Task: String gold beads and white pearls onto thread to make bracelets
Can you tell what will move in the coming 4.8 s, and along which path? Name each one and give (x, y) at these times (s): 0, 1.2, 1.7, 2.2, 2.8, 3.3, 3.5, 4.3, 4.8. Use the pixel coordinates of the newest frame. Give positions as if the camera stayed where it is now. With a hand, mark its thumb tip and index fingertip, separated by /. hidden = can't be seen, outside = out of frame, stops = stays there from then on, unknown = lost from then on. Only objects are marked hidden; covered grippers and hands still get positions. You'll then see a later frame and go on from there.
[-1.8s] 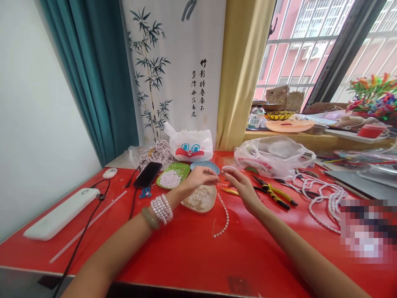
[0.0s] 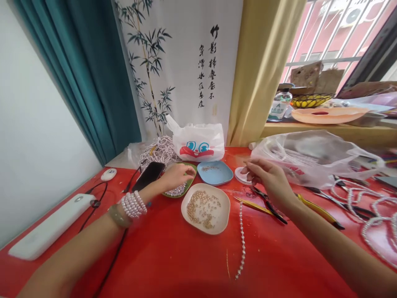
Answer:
pearl and gold bead strand on thread: (243, 240) (229, 185) (224, 171) (211, 158) (213, 157) (215, 158) (217, 158) (219, 159) (220, 161)
left hand: (194, 177)/(197, 175) (234, 169)/(235, 171) (222, 151)/(223, 153) (193, 136)/(196, 134) (194, 138)/(197, 135) (197, 140)/(200, 138) (200, 141)/(201, 140) (202, 145)/(204, 143) (204, 146)/(205, 145)
right hand: (247, 164)/(245, 165) (243, 138)/(241, 142) (232, 160)/(221, 169) (225, 172)/(218, 178) (229, 175)/(231, 183) (232, 173)/(232, 182) (232, 174)/(235, 181) stops

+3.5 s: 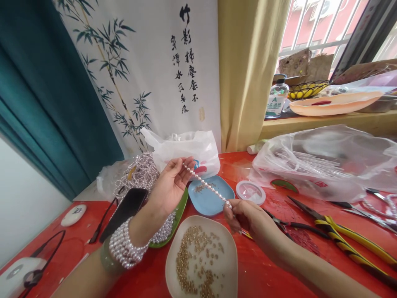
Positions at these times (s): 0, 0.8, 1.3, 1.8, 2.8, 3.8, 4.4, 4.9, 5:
pearl and gold bead strand on thread: (207, 185) (209, 185) (212, 188) (214, 191) (217, 194) (223, 201) (225, 205) stops
left hand: (181, 161)/(182, 160) (186, 165)/(187, 164) (189, 166)/(189, 167) (193, 168)/(193, 169) (201, 172)/(199, 174) (208, 179)/(205, 182) (213, 182)/(210, 187) (216, 185)/(212, 191) (216, 186)/(212, 191)
right hand: (232, 208)/(237, 222) (232, 203)/(241, 219) (232, 206)/(240, 220) (233, 205)/(240, 219) (234, 210)/(236, 221) (232, 210)/(230, 223) (231, 210)/(232, 224) (232, 209)/(229, 226) (233, 212)/(230, 229)

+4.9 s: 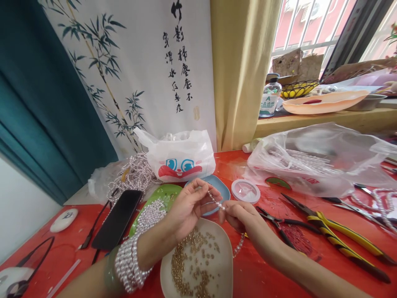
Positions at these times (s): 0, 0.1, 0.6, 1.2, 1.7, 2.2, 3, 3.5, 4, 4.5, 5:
pearl and gold bead strand on thread: (221, 206) (221, 206) (222, 207) (222, 207) (239, 248) (242, 247) outside hidden hidden hidden hidden
left hand: (210, 185)/(206, 190) (210, 185)/(206, 191) (213, 187)/(209, 192) (212, 186)/(210, 192) (215, 189)/(215, 191) (220, 212)/(221, 207) (206, 226)/(209, 225) (207, 229)/(210, 230) (204, 226)/(206, 227) (198, 212)/(201, 212) (198, 211)/(200, 210)
right hand: (227, 208)/(224, 225) (228, 211)/(225, 228) (227, 209)/(222, 221) (226, 208)/(223, 225) (224, 205)/(224, 223) (221, 209)/(221, 227) (265, 237)/(278, 256) (243, 234)/(237, 230) (225, 233)/(220, 238) (217, 230)/(218, 238) (211, 233)/(217, 244)

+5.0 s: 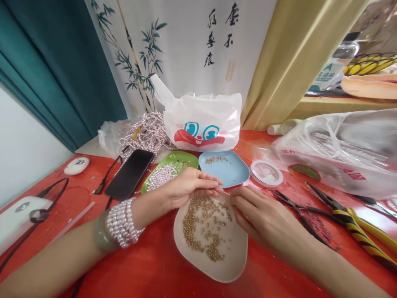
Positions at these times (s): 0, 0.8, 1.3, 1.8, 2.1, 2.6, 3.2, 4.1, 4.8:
pearl and gold bead strand on thread: hidden (308, 230) (309, 236) (317, 244) (320, 244) (331, 248) (338, 252) stops
left hand: (221, 183)/(222, 183) (221, 184)/(223, 184) (221, 184)/(223, 184) (221, 184)/(222, 184) (219, 179)/(220, 180) (225, 185)/(227, 187) (226, 186)/(228, 190) (228, 193)/(231, 197) (229, 193)/(231, 196)
right hand: (234, 207)/(235, 218) (232, 208)/(231, 215) (235, 210)/(236, 218) (233, 209)/(231, 214) (233, 203)/(232, 213) (240, 200)/(237, 208) (246, 206)/(242, 216) (243, 209)/(242, 218) (242, 211)/(241, 220)

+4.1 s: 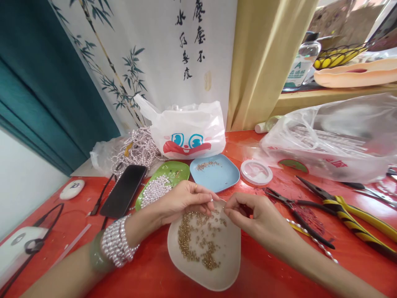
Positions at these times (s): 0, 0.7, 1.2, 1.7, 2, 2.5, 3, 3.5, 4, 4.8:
left hand: (215, 198)/(219, 201) (215, 198)/(219, 200) (215, 195)/(218, 197) (216, 199)/(219, 196) (216, 202)/(219, 196) (217, 201)/(219, 197) (210, 187)/(218, 195) (216, 192)/(225, 202) stops
right hand: (231, 211)/(231, 220) (231, 213)/(230, 222) (226, 209)/(227, 220) (225, 206)/(226, 217) (225, 208)/(228, 219) (222, 206)/(224, 218) (225, 208)/(229, 218) (230, 214)/(233, 224) (228, 214)/(230, 225) (227, 213)/(229, 225)

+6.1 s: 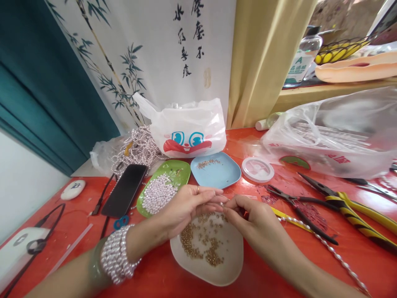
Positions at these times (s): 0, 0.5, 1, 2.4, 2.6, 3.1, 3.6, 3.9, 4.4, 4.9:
pearl and gold bead strand on thread: (326, 244) (325, 243) (326, 244) (330, 246) (329, 246) (329, 247) (332, 248) (331, 249) (338, 250) (343, 251)
left hand: (219, 192)/(226, 194) (218, 190)/(225, 191) (214, 185)/(222, 190) (218, 192)/(224, 190) (219, 192)/(224, 188) (207, 181)/(213, 183) (213, 195)/(215, 204) (216, 199)/(212, 212) (212, 207)/(216, 211) (213, 207)/(215, 215)
right hand: (227, 208)/(230, 223) (225, 207)/(224, 218) (227, 205)/(226, 217) (229, 212)/(231, 223) (224, 208)/(226, 220) (224, 201)/(226, 212) (229, 197)/(230, 207) (228, 195)/(230, 206) (229, 197)/(231, 209) (231, 196)/(229, 207)

